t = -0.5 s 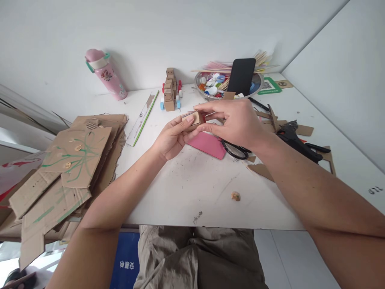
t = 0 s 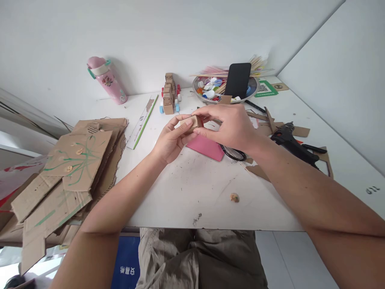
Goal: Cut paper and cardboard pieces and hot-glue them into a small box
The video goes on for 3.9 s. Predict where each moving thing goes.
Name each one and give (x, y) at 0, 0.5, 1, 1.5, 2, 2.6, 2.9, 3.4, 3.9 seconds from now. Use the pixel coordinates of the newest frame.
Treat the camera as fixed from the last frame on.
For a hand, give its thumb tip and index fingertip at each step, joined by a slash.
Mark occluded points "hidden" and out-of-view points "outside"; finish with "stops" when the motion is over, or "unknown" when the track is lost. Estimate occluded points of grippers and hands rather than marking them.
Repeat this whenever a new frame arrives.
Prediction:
small cardboard box with white lining: (195, 123) (194, 122) (194, 125) (196, 130) (196, 131) (196, 129) (199, 120) (197, 120) (195, 121)
folded brown cardboard strip: (190, 123) (190, 122) (191, 123) (193, 128) (194, 130) (194, 129) (197, 119) (196, 117) (194, 120)
left hand: (193, 119)/(186, 117) (194, 119)/(187, 118) (191, 119)/(191, 119) (193, 122)/(196, 124) (193, 122)/(200, 124) (189, 108)/(200, 120) (201, 125)/(190, 109) (206, 128)/(193, 113) (201, 122)/(193, 113)
right hand: (193, 128)/(184, 120) (192, 129)/(184, 122) (198, 131)/(182, 115) (204, 129)/(186, 123) (203, 130)/(189, 127) (200, 134)/(191, 125) (200, 129)/(197, 115) (194, 129)/(200, 116) (193, 127)/(196, 118)

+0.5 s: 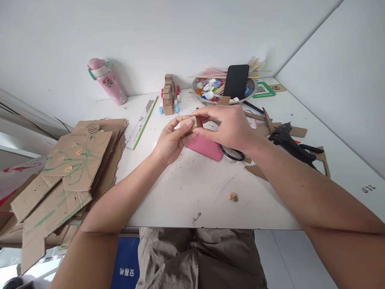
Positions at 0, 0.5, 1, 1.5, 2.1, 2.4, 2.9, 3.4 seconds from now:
small cardboard box with white lining: (194, 123) (193, 125) (195, 130) (196, 131) (195, 129) (199, 120) (197, 120) (194, 122)
folded brown cardboard strip: (189, 123) (190, 124) (193, 129) (193, 131) (194, 129) (197, 119) (195, 118) (193, 120)
left hand: (194, 120)/(186, 119) (190, 120)/(190, 120) (193, 122)/(196, 124) (192, 122)/(200, 125) (188, 109)/(200, 121) (200, 125)/(190, 109) (205, 129)/(192, 114) (200, 123)/(192, 114)
right hand: (191, 129)/(183, 122) (197, 131)/(181, 115) (203, 129)/(185, 124) (202, 130)/(189, 127) (199, 134)/(190, 125) (199, 130)/(197, 116) (194, 129)/(199, 117) (192, 127)/(195, 118)

